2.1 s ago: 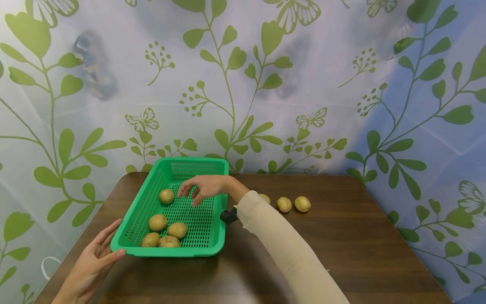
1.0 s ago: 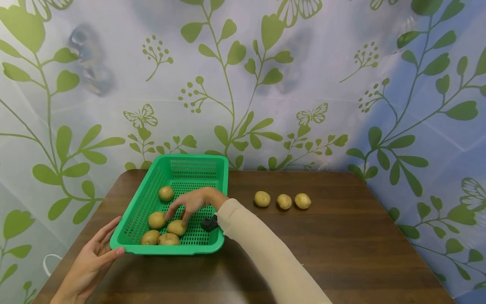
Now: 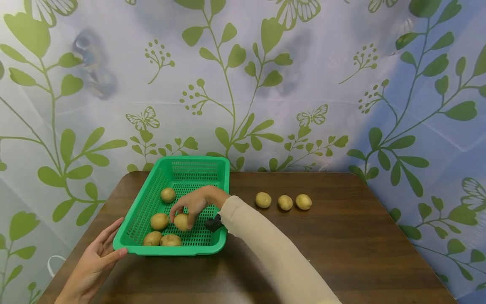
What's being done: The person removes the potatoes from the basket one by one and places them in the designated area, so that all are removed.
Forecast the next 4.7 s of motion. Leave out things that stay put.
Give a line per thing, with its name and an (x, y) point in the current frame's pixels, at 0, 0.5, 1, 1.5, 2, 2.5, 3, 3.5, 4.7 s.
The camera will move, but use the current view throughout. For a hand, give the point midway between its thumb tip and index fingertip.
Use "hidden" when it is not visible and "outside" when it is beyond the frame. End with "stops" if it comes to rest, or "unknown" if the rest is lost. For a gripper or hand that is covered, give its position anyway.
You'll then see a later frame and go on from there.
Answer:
yellow potato: (183, 222) (189, 210) (195, 204) (207, 198) (219, 196) (236, 192) (254, 190) (270, 190) (307, 192)
right hand: (183, 227) (189, 215) (195, 209) (206, 202) (218, 200) (236, 196) (254, 194) (270, 193) (307, 193)

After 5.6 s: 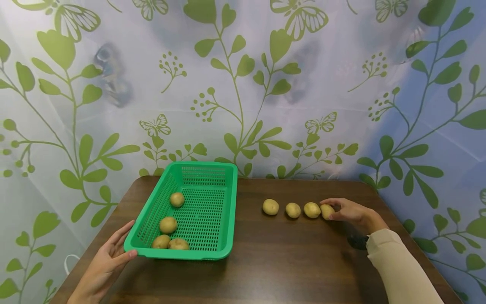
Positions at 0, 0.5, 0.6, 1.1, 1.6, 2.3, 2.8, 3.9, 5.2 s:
right hand: (327, 211) (330, 211) (331, 209) (324, 198) (313, 197) (286, 196) (270, 194) (224, 191) (179, 198)

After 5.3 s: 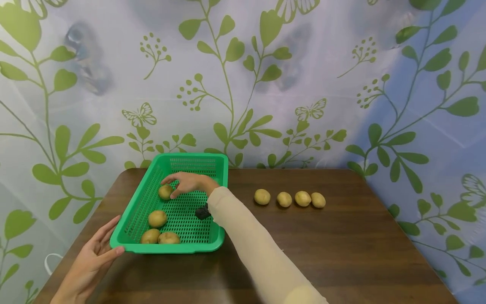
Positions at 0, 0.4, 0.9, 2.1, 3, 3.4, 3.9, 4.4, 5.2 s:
yellow potato: (166, 193) (165, 195) (171, 201) (185, 187) (202, 181) (213, 180) (232, 180) (250, 192) (259, 214)
right hand: (168, 192) (166, 196) (172, 203) (188, 189) (205, 182) (217, 183) (237, 182) (256, 195) (265, 218)

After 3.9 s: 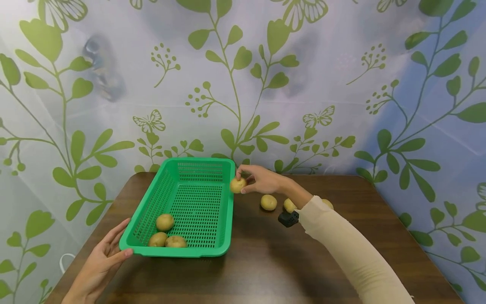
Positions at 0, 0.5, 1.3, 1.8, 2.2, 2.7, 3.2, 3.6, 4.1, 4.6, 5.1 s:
yellow potato: (238, 185) (257, 198) (265, 219) (268, 224) stops
right hand: (244, 188) (263, 201) (272, 224) (275, 225) (275, 223) (268, 217) (254, 211) (245, 209) (233, 204) (209, 203) (186, 208)

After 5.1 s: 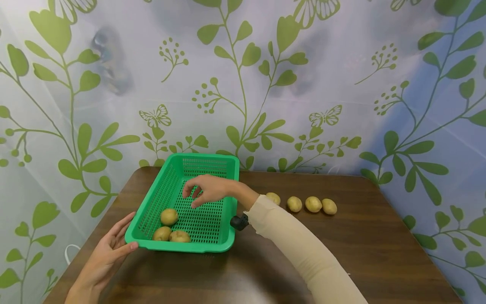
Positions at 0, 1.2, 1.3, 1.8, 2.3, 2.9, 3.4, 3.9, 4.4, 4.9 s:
yellow potato: (169, 217) (169, 217) (169, 217) (173, 220) (175, 218) (181, 211) (193, 207) (217, 197) (238, 191) (265, 196)
right hand: (190, 204) (169, 213) (169, 214) (174, 220) (174, 220) (181, 213) (192, 208) (216, 198) (238, 190) (265, 194)

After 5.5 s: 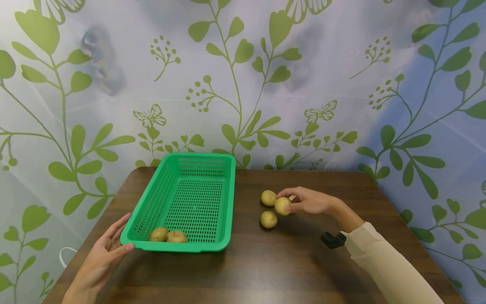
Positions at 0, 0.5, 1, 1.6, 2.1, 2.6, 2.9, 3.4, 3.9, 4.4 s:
yellow potato: (283, 206) (292, 215) (293, 222) stops
right hand: (283, 203) (293, 213) (295, 218) (297, 215) (292, 211) (279, 205) (265, 204) (236, 197) (214, 201) (184, 212)

